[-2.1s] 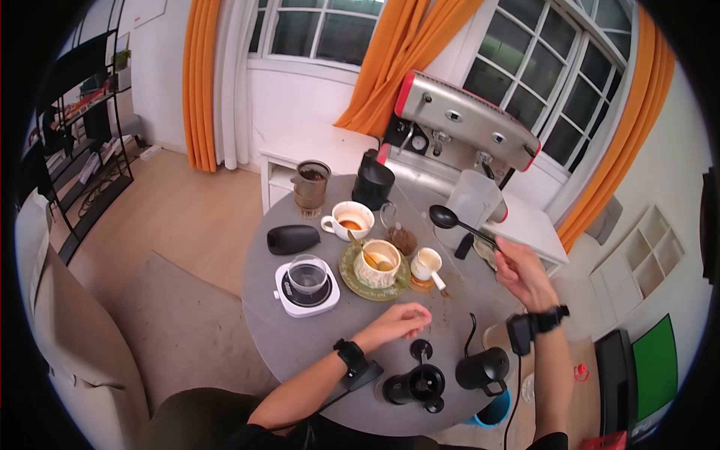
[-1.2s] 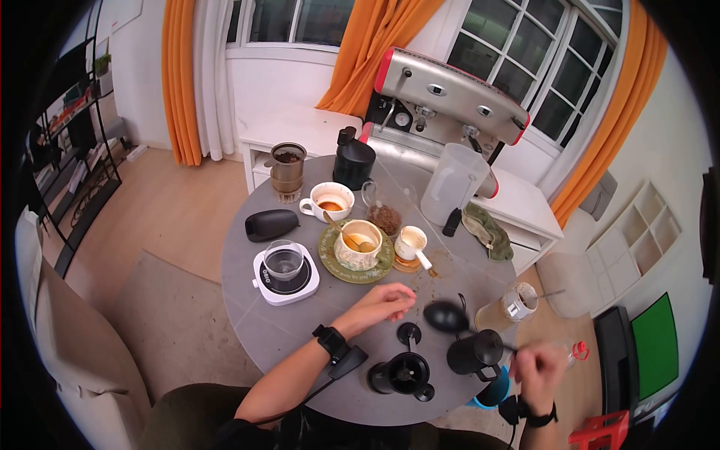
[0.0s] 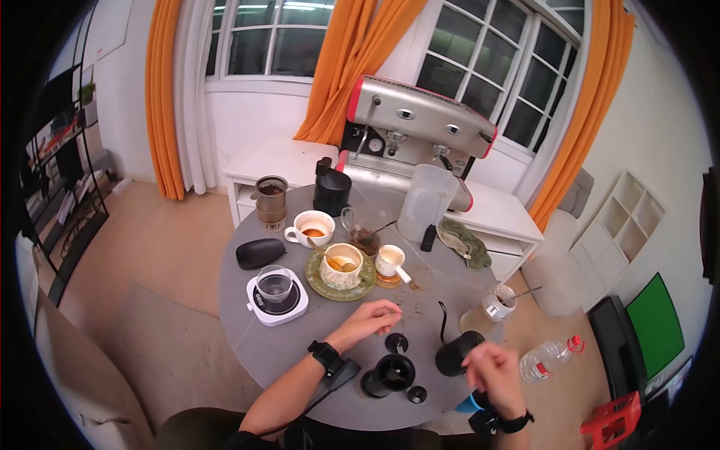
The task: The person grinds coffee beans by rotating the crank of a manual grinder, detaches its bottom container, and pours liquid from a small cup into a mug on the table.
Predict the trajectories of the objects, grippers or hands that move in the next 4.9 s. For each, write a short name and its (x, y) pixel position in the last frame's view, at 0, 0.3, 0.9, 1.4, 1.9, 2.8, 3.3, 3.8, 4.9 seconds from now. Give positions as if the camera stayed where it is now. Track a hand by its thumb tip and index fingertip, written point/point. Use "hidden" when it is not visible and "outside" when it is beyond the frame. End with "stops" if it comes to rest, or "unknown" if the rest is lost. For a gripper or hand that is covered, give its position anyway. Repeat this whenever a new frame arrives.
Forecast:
grinder lid with crank handle: (401, 355) (405, 357) (444, 370) (410, 391) (423, 380) (406, 402) (404, 344) (394, 369) (307, 387)
left hand: (398, 317)/(401, 315) (388, 310)/(392, 306) (355, 334)/(359, 326) (400, 385)/(403, 363) (403, 394)/(405, 360) (401, 396)/(408, 375) (397, 397)/(408, 377) (401, 392)/(408, 373) (398, 397)/(404, 383)
right hand: (473, 351)/(465, 363) (408, 363)/(417, 361) (444, 370)/(445, 386) (413, 399)/(416, 405) (466, 391)/(474, 381) outside (419, 316)/(409, 297) (335, 440)/(314, 426) (323, 408)/(303, 388)

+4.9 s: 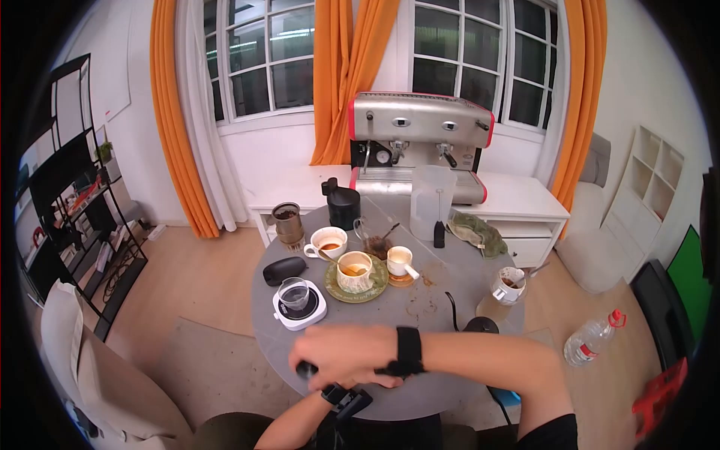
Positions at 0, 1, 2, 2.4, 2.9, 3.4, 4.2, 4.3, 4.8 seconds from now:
grinder lid with crank handle: (308, 369) (362, 345) (371, 336) (394, 377) (408, 336) (386, 367) (372, 340) (393, 367) (421, 373)
right hand: (318, 386)/(304, 369) (320, 342)/(313, 322) (332, 317)/(352, 305) outside/(401, 432) (415, 303)/(438, 291) (340, 433)/(349, 411) (325, 326)/(341, 312) (312, 363)/(318, 347) (467, 413)/(464, 395)

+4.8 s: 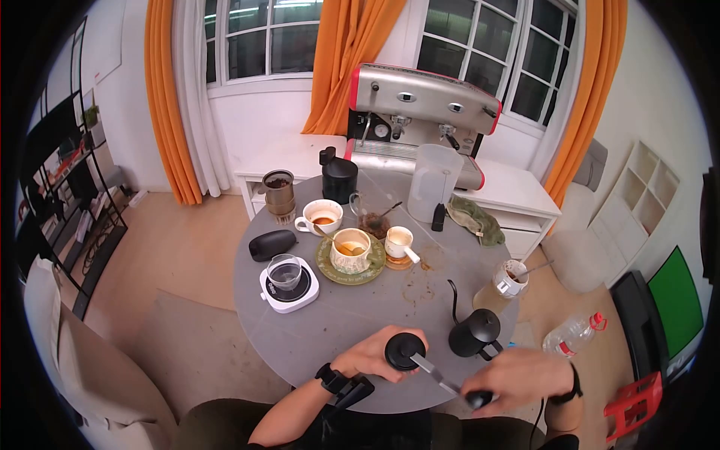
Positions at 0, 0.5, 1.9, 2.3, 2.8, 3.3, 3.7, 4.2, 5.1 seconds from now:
grinder lid with crank handle: (431, 369) (383, 327) (388, 396) (412, 378) (401, 371) (405, 356) (368, 348) (393, 369) (400, 367)
black coffee grinder body: (403, 353) (400, 352) (398, 361) (402, 339) (400, 336) (408, 326) (385, 322) (392, 341) (389, 344)
clear grinder bottom container: hidden hidden hidden hidden (412, 368) (412, 351) (428, 348) (447, 358) (548, 265)
left hand: (403, 380)/(418, 358) (403, 380)/(418, 362) (414, 409)/(432, 383) (429, 378)/(439, 347) (426, 369)/(436, 338) (433, 352)/(432, 318) (406, 341)/(401, 306) (409, 366)/(414, 340) (363, 331)/(378, 277)
right hand: (479, 413)/(474, 393) (341, 298)/(367, 284) (404, 408)/(399, 390) (386, 386)/(398, 356) (402, 383)/(402, 343) (395, 361)/(424, 331) (410, 363)/(431, 331) (426, 374)/(446, 341) (549, 276)/(554, 248)

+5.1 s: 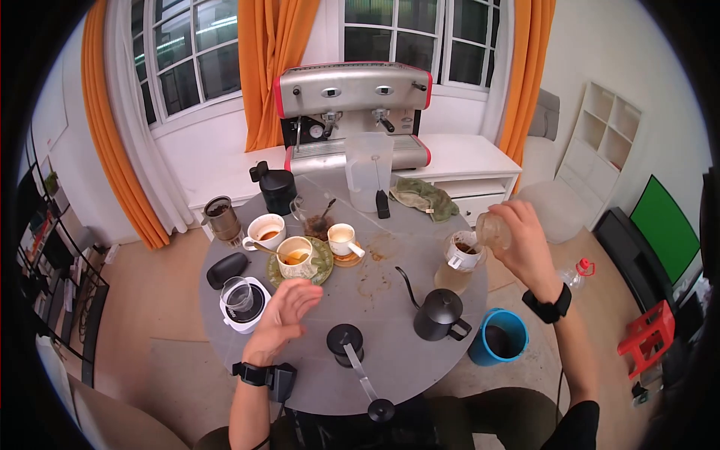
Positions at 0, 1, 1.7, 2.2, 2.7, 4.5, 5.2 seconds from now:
clear grinder bottom container: (493, 231) (476, 224) (380, 330) stops
black gooseneck kettle: (438, 314) (438, 314) (438, 314) (438, 314) (436, 315) (524, 275) (497, 271)
left hand: (309, 337)/(312, 281) (332, 305)/(333, 286) (333, 307)/(333, 289) stops
right hand: (499, 242)/(495, 211) (472, 240)/(476, 205) (371, 343)/(388, 315) (371, 346)/(388, 315) (461, 321)/(465, 322) (546, 266)/(549, 284) (531, 277)/(535, 286)

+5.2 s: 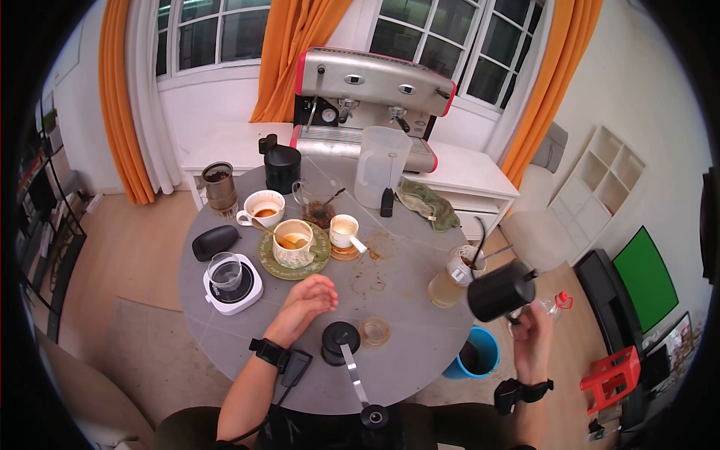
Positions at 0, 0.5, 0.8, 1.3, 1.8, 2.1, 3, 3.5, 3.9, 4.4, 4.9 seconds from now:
black gooseneck kettle: (501, 291) (412, 309) stops
clear glass tumbler: (446, 288) (446, 288) (446, 288) (446, 288) (451, 286) (446, 268) (379, 210) (341, 197) (331, 205) (321, 211) (324, 207)
white drip coffee filter with stirrer: (466, 264) (466, 264) (466, 264) (466, 264) (466, 264) (459, 232) (380, 141) (323, 165) (311, 163) (303, 162) (306, 158)
left hand: (328, 306)/(331, 285) (328, 304)/(331, 285) (329, 305)/(331, 285) (327, 297)/(328, 276) (399, 266)/(404, 240) (463, 271)/(451, 210) (398, 170)/(360, 115) (336, 190)/(303, 145) (324, 189)/(291, 144) stops
right hand: (533, 302)/(534, 311) (439, 318)/(439, 336) (434, 322)/(435, 338) (453, 305)/(475, 287) (443, 295)/(458, 266) (440, 271)/(457, 237) (372, 228)/(386, 192) (366, 208)/(351, 192) (352, 206)/(336, 197) (348, 209)/(333, 202) (350, 211)/(338, 205)

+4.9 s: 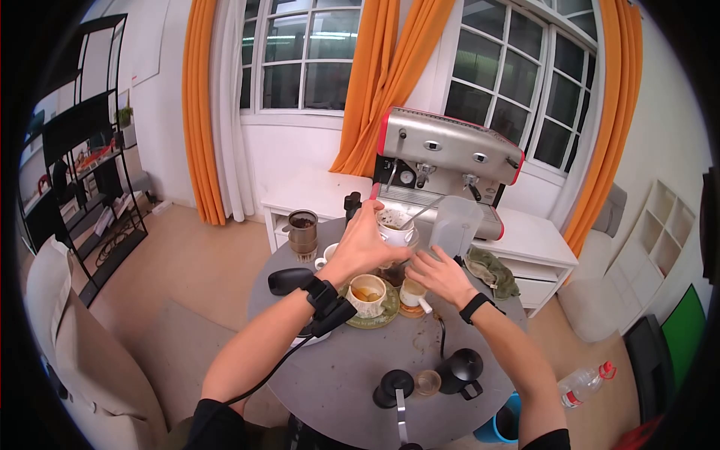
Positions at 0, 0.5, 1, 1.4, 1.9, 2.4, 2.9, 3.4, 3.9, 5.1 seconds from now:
clear glass tumbler: (401, 268) (458, 278) (494, 313) (506, 330) (500, 345) (499, 349) (498, 351) (476, 352) hidden hidden
white drip coffee filter with stirrer: (395, 226) (458, 220) (531, 268) (538, 298) (519, 324) (516, 332) (515, 333) (476, 333) stops
small white cup with straight handle: (413, 292) (413, 292) (413, 292) (413, 292) (413, 292) (413, 292) (413, 292) (413, 292) (411, 290) (378, 273)
left hand: (406, 252)/(377, 207) (470, 249)/(430, 198) (537, 295)/(509, 243) (539, 325)/(518, 268) (473, 288)/(457, 252) (385, 342)/(383, 340) (402, 335)/(399, 333) (404, 342)/(400, 341) stops
right hand: (423, 274)/(413, 268) (451, 295)/(463, 259) (484, 324)/(500, 288) (498, 338)/(515, 300) (491, 352)/(509, 328) (489, 358)/(505, 336) (494, 365)/(514, 341) (457, 300)/(458, 302) (417, 301)/(422, 307) (392, 290)/(399, 281)

